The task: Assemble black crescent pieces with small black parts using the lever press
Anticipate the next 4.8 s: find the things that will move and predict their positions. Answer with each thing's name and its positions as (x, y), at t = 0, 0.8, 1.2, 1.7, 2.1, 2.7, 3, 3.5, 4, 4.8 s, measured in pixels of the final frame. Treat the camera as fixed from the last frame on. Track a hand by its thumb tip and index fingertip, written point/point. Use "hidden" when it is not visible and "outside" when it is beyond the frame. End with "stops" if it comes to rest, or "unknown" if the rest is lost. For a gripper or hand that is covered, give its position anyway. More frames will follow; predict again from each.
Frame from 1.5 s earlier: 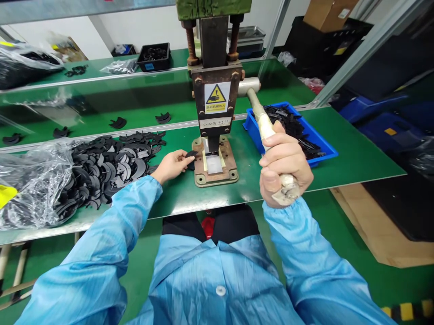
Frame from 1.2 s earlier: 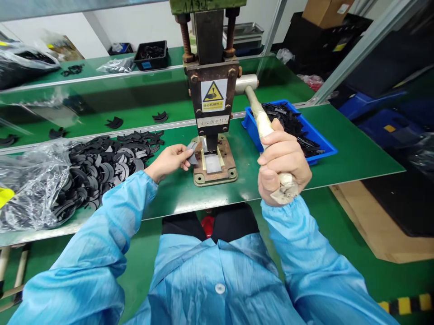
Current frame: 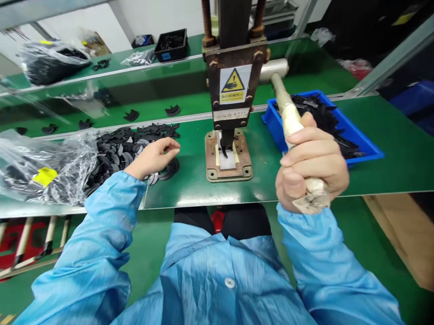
tape-wrapped press lever: (292, 125) (290, 122) (290, 122) (289, 121) (290, 122) (303, 115) outside outside stops
black crescent piece: (224, 151) (224, 151) (224, 151) (224, 151) (224, 151) (224, 151) (217, 150) (223, 182) (215, 184) (198, 159)
black crescent piece: hidden (189, 156) (199, 150) (213, 147) (213, 147) (213, 149) (204, 152) (204, 179) (203, 183) (197, 161)
small black plastic strip: (227, 149) (227, 149) (227, 149) (227, 149) (227, 149) (227, 149) (219, 151) (225, 185) (219, 186) (199, 156)
left hand: (180, 152)/(180, 149) (185, 156)/(188, 155) (201, 154)/(198, 154) (220, 146)/(211, 150) (219, 147)/(210, 150) (222, 147)/(213, 152) (215, 148)/(204, 155) (215, 181)/(203, 186) (209, 177)/(201, 180) (201, 153)/(194, 161)
right hand: (285, 175)/(286, 173) (282, 172)/(289, 172) (282, 171)/(289, 173) (281, 172)/(288, 172) (281, 173)/(290, 175) (306, 149)/(318, 134) (340, 60)/outside (215, 183)/(219, 180) (219, 188)/(218, 183) (250, 173)/(251, 163)

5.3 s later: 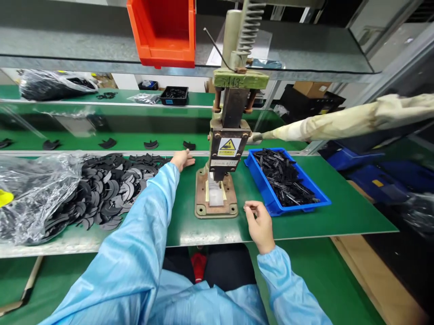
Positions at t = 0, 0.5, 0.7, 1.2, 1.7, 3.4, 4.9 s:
left hand: (193, 149)/(192, 152) (192, 186)/(189, 183) (186, 206)/(186, 197) (124, 194)/(113, 185) (147, 198)/(133, 187) (140, 218)/(129, 198) (146, 205)/(133, 194)
right hand: (247, 207)/(246, 204) (245, 207)/(243, 205) (243, 207)/(242, 205) (243, 205)/(243, 204) (243, 207)/(242, 205) (286, 202)/(287, 197) (244, 212)/(243, 207)

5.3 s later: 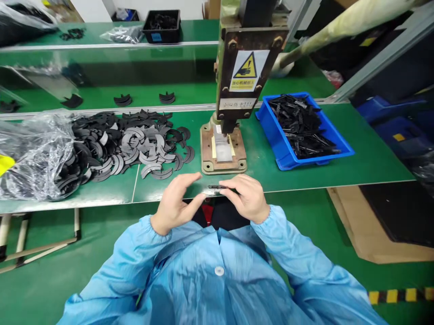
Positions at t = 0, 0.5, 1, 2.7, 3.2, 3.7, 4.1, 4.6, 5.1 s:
tape-wrapped press lever: (339, 27) (339, 27) outside (304, 118) stops
small black plastic strip: (216, 187) (215, 191) (223, 142) stops
black crescent piece: hidden hidden hidden (191, 125) (196, 128) (209, 136) (217, 142) (219, 143) (223, 143)
left hand: (203, 194)/(202, 175) (220, 197)/(211, 196) (218, 139)/(215, 136) (189, 129)/(191, 127) (196, 130)/(196, 126) (213, 130)/(204, 137) (226, 137)/(216, 137) (225, 141)/(218, 140) (191, 143)/(183, 144)
right hand: (221, 192)/(220, 185) (221, 196)/(214, 188) (409, 69)/(371, 31) (298, 168)/(297, 174) stops

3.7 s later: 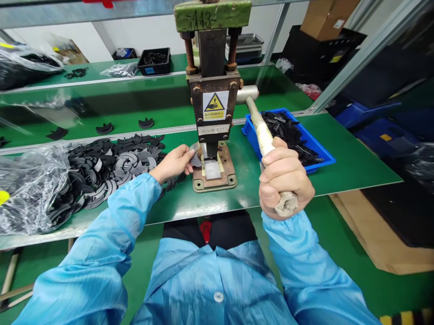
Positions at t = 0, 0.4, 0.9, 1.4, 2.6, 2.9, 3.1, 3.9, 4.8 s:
tape-wrapped press lever: (265, 140) (265, 139) (266, 140) (266, 140) (265, 139) (265, 139) (266, 139) (267, 139) (345, 39)
small black plastic strip: (211, 160) (211, 160) (211, 160) (211, 160) (211, 160) (211, 160) (211, 160) (211, 160) (203, 170)
black crescent piece: (195, 156) (204, 160) (206, 162) (209, 161) (209, 161) (209, 161) (209, 161) (209, 161) (199, 171)
black crescent piece: hidden hidden hidden (181, 173) (189, 162) (193, 160) (199, 158) (199, 159) (186, 172)
left hand: (199, 150)/(191, 157) (212, 156)/(203, 156) (212, 159)/(205, 158) (180, 163)/(173, 164) (191, 160)/(183, 165) (200, 159)/(193, 160) (204, 158)/(197, 159) (206, 160)/(199, 159) (197, 169)/(188, 174)
right hand: (264, 188)/(267, 191) (263, 188)/(267, 191) (266, 186)/(268, 190) (263, 187)/(268, 190) (260, 186)/(269, 188) (260, 187)/(269, 190) (260, 186)/(269, 189) (261, 185)/(270, 189) (243, 153)/(251, 138)

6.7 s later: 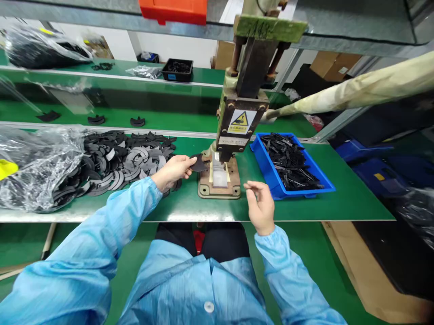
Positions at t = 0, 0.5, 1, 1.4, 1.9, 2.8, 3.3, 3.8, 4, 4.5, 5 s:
tape-wrapped press lever: (353, 90) (353, 90) (353, 90) (353, 90) (353, 90) (353, 90) (353, 90) (358, 86) (361, 124) (280, 159) (281, 157)
small black plastic strip: (203, 162) (196, 123) stops
black crescent piece: (199, 164) (196, 126) stops
black crescent piece: (197, 165) (196, 125) stops
small black plastic strip: hidden hidden hidden hidden (297, 172) (225, 209) (226, 211) (220, 168) stops
left hand: (201, 159)/(191, 167) (202, 140)/(199, 144) (188, 204)/(185, 203) (194, 193)/(190, 193) (196, 197)/(192, 199) (221, 215)/(227, 202) (216, 213)/(219, 211) (211, 168)/(215, 168) (213, 170)/(217, 168) (207, 173)/(211, 169) (151, 182)/(150, 177)
right hand: (247, 192)/(247, 183) (255, 192)/(253, 188) (289, 185)/(286, 183) (303, 174)/(303, 165) (297, 173)/(298, 171) (233, 204)/(236, 219) (231, 206)/(231, 218) (360, 92)/(323, 86) (364, 133)/(325, 129) (277, 199)/(277, 204) (279, 201)/(274, 202)

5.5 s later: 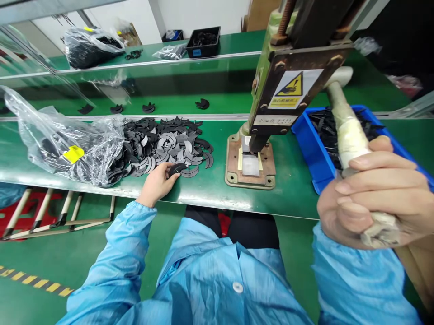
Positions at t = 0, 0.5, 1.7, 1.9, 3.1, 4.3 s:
black crescent piece: (176, 169) (204, 161) (243, 152) (251, 157) stops
black crescent piece: hidden hidden hidden hidden (204, 168) (240, 152)
left hand: (179, 173)/(175, 167) (201, 164)/(204, 158) (255, 154)/(245, 152) (247, 175)/(245, 172) (210, 175)/(198, 174) (246, 153)/(236, 154)
right hand: (352, 204)/(336, 206) (348, 206)/(342, 208) (351, 209)/(344, 207) stops

